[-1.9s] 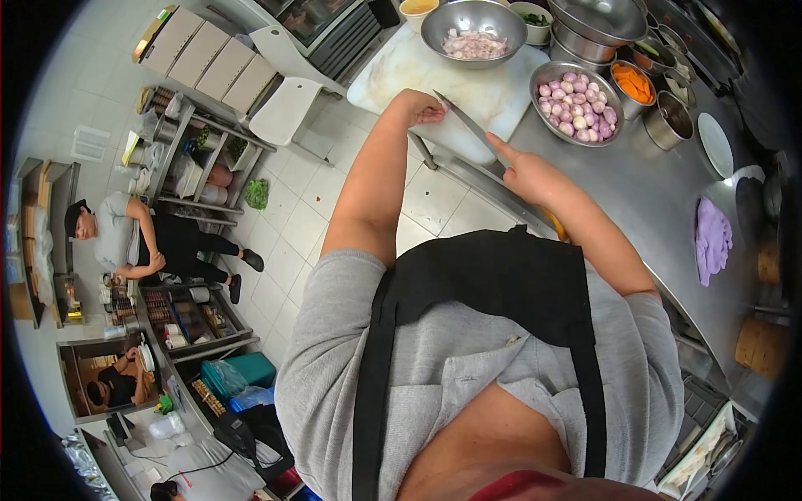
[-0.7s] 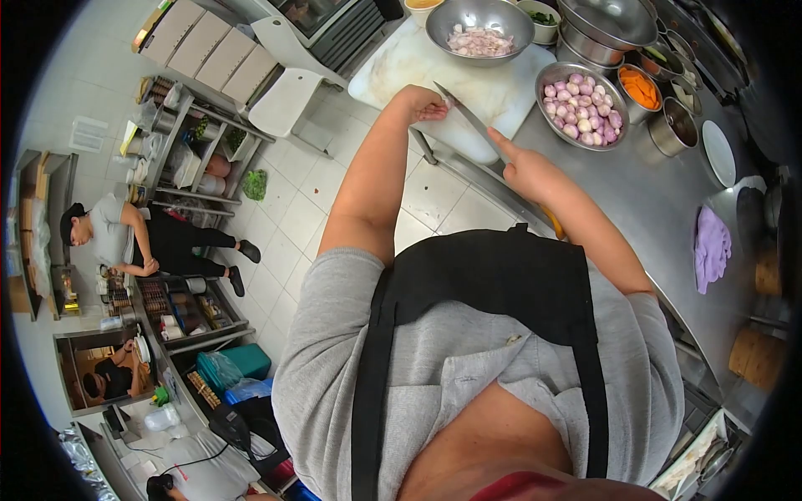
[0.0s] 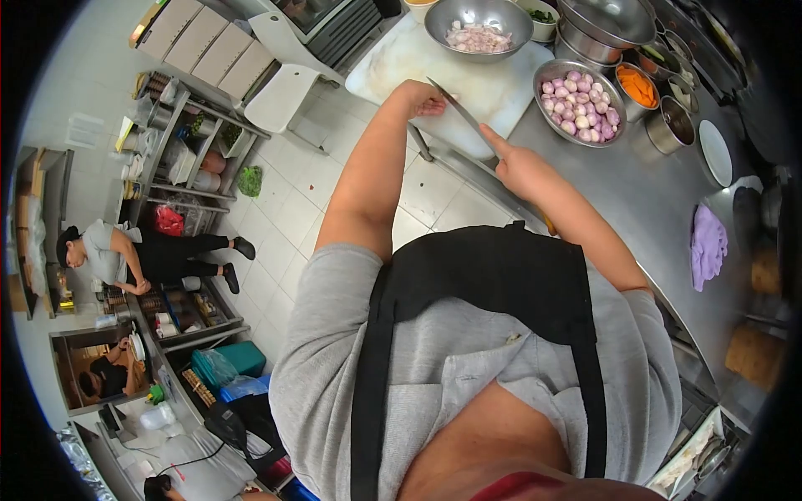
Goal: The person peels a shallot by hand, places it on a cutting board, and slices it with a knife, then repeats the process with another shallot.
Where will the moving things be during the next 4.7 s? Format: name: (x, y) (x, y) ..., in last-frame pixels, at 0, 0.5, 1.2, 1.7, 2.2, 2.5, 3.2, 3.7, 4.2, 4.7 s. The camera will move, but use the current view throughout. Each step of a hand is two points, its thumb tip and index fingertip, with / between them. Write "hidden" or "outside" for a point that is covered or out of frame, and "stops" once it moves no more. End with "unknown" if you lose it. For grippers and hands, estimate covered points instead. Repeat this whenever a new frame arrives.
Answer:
yellow-handled kitchen knife: (487, 139) (478, 132) (479, 135) (472, 130) (488, 139) (488, 146) (481, 143) (501, 141) (494, 133) (512, 158)
left hand: (442, 95)/(443, 97) (441, 92)/(442, 95) (441, 94)/(443, 96) (441, 97)/(441, 99) (431, 93)/(431, 95) (444, 93)/(440, 97) (444, 97)/(443, 101) (441, 93)/(440, 96) (448, 100)/(469, 100) (424, 87)/(429, 69)
right hand: (506, 162)/(484, 119) (494, 158)/(475, 118) (497, 163)/(479, 120) (490, 156)/(468, 115) (502, 160)/(485, 117) (502, 166)/(486, 125) (497, 161)/(477, 120) (518, 167)/(497, 123) (516, 160)/(491, 125) (524, 172)/(522, 141)

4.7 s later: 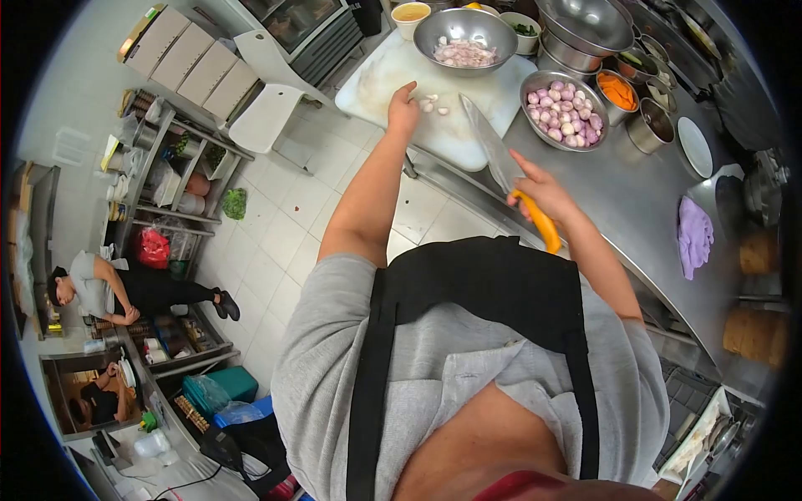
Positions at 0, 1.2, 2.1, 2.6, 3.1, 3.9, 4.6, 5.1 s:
yellow-handled kitchen knife: (504, 167) (603, 150) (632, 156) (518, 151) (490, 152) (484, 153) (480, 150) (487, 156)
peeled shallot: (432, 104) (483, 45) hidden hidden hidden hidden hidden hidden
peeled shallot: hidden hidden (565, 87) (431, 98) (418, 110) (424, 106) stops
left hand: (414, 102)/(418, 84) (489, 24)/(490, 19) (569, 94)/(570, 80) (437, 98)/(429, 88) (426, 109)/(416, 104) stops
right hand: (517, 179)/(513, 150) (607, 178)/(610, 133) (634, 195)/(644, 153) (530, 172)/(519, 135) (508, 175)/(492, 142) (503, 177)/(485, 144) (498, 171)/(477, 137) (508, 178)/(487, 142)

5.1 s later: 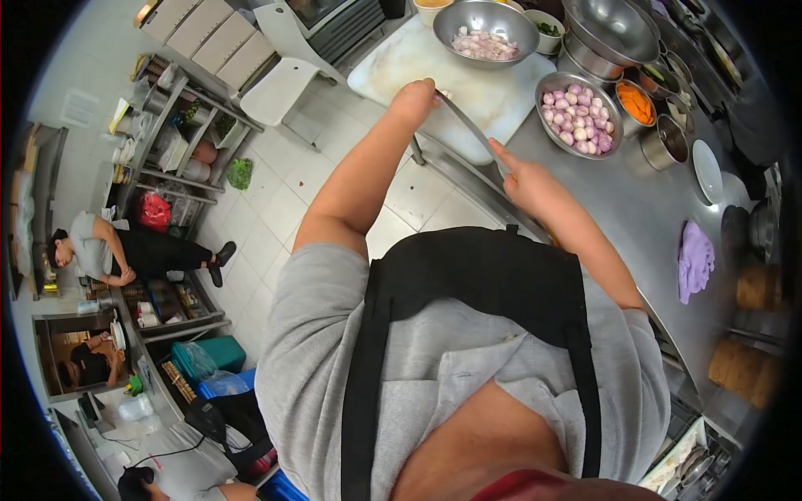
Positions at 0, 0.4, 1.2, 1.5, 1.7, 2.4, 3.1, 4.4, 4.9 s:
yellow-handled kitchen knife: (494, 152) (487, 149) (480, 142) (487, 150) (490, 149) (487, 152) (483, 149) (473, 138) (484, 148)
right hand: (513, 177)/(496, 138) (505, 166)/(486, 130) (494, 158)/(474, 120) (505, 170)/(484, 132) (500, 166)/(488, 128) (502, 172)/(487, 133) (498, 165)/(480, 128) (488, 151)/(469, 114) (501, 166)/(484, 127)

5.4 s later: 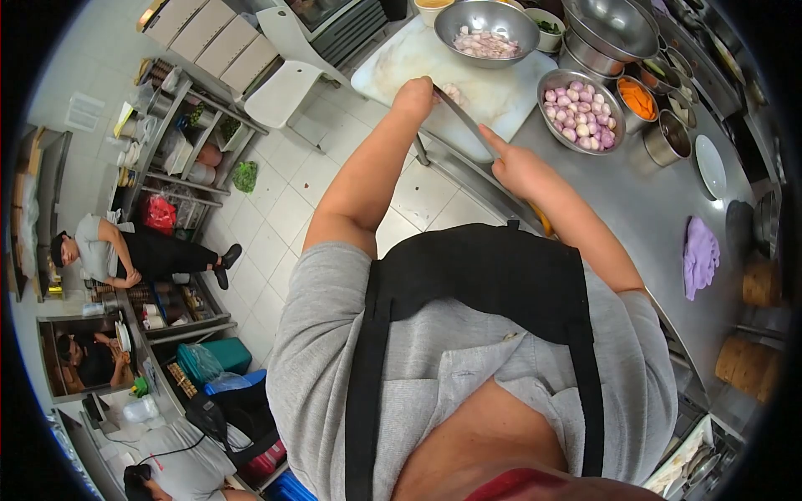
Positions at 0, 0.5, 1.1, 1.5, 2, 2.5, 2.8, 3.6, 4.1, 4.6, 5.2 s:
yellow-handled kitchen knife: (486, 143) (482, 141) (498, 152) (488, 152) (497, 157) (491, 148) (492, 148) (494, 152) (483, 147) (484, 146) (479, 140)
right hand: (502, 160)/(483, 121) (500, 161)/(481, 125) (514, 169)/(499, 132) (501, 171)/(488, 135) (513, 179)/(498, 140) (506, 169)/(491, 132) (508, 172)/(492, 133) (511, 175)/(495, 136) (494, 160)/(480, 123) (498, 163)/(485, 128) (493, 152)/(475, 114)

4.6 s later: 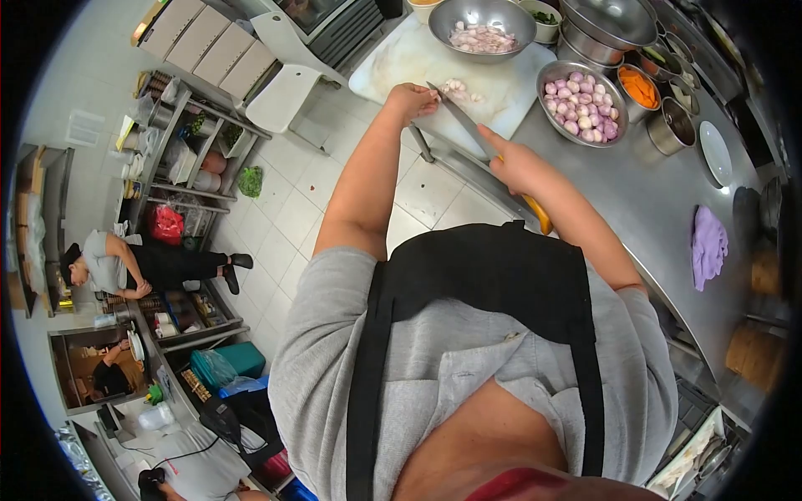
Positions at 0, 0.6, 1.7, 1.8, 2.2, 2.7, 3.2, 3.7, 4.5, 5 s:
right hand: (500, 161)/(485, 126) (494, 149)/(474, 112) (496, 151)/(474, 114) (493, 153)/(476, 118) (501, 159)/(484, 123) (510, 163)/(490, 127) (509, 164)/(488, 129) (496, 156)/(477, 118) (495, 153)/(474, 118) (506, 156)/(486, 121)

